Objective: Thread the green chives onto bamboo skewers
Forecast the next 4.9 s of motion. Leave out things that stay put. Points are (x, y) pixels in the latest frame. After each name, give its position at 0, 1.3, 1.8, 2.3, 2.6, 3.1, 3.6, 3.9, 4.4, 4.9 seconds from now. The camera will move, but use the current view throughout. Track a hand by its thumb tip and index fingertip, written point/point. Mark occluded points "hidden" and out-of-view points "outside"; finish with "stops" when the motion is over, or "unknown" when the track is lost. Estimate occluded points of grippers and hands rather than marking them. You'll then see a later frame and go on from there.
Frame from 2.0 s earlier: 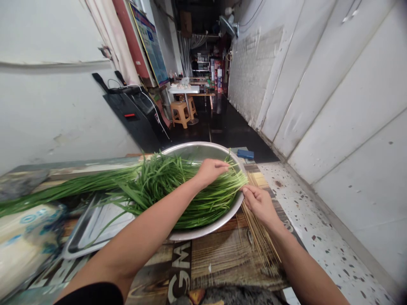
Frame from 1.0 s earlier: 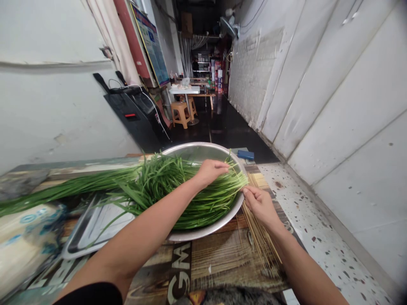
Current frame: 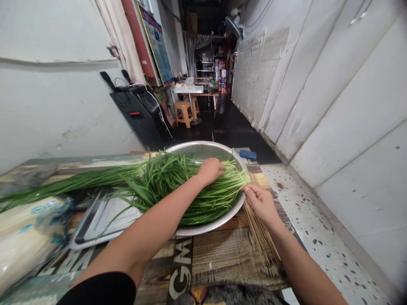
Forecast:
left hand: (224, 172)/(226, 170) (232, 167)/(233, 166) (233, 167)/(234, 167) (233, 167)/(235, 167) (233, 168)/(235, 167) (233, 173)/(238, 172) unknown

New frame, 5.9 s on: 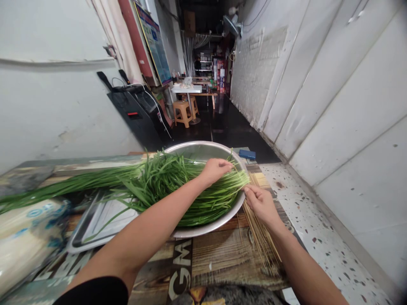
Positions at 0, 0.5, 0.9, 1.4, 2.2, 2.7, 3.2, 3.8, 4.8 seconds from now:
left hand: (232, 167)/(233, 167) (232, 168)/(233, 167) (232, 169)/(234, 167) (226, 168)/(230, 169) (223, 171)/(223, 171) (226, 168)/(229, 166) (232, 168)/(232, 167) (232, 167)/(232, 167) (234, 172)/(237, 171)

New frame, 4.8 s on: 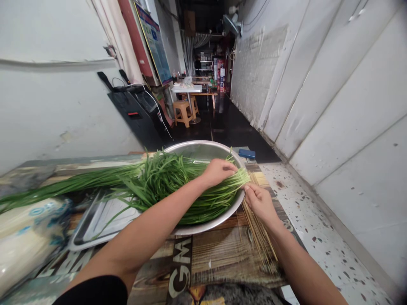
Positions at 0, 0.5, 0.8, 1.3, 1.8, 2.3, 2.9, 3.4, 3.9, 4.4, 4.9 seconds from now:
left hand: (233, 171)/(236, 170) (222, 172)/(223, 174) (222, 169)/(223, 171) (227, 167)/(232, 164) (228, 167)/(232, 164) (228, 168)/(232, 164) (229, 168)/(233, 165) (222, 163)/(227, 162) (220, 170)/(222, 170) (229, 165)/(231, 163) (230, 165)/(233, 167)

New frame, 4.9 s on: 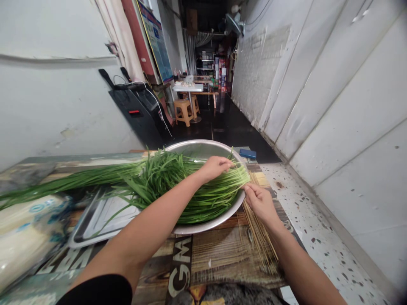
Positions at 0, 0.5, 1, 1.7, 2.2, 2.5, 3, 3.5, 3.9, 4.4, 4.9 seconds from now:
left hand: (231, 165)/(234, 166) (231, 166)/(234, 165) (230, 167)/(233, 164) (230, 168)/(233, 164) (231, 168)/(234, 165) (230, 170)/(236, 169) (222, 164)/(223, 162) (228, 163)/(230, 161) (231, 165)/(231, 164) (233, 167)/(233, 166) (233, 166)/(234, 167)

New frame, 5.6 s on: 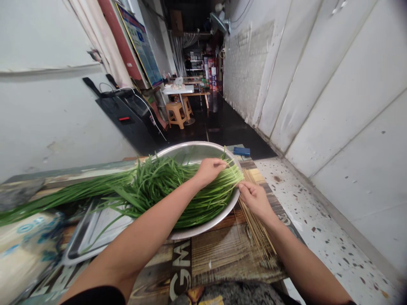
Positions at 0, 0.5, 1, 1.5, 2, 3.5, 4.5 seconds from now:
left hand: (226, 166)/(228, 166) (225, 166)/(226, 164) (225, 167)/(227, 164) (227, 169)/(229, 167) (227, 165)/(227, 165) (216, 165)/(218, 165) (224, 163)/(224, 162)

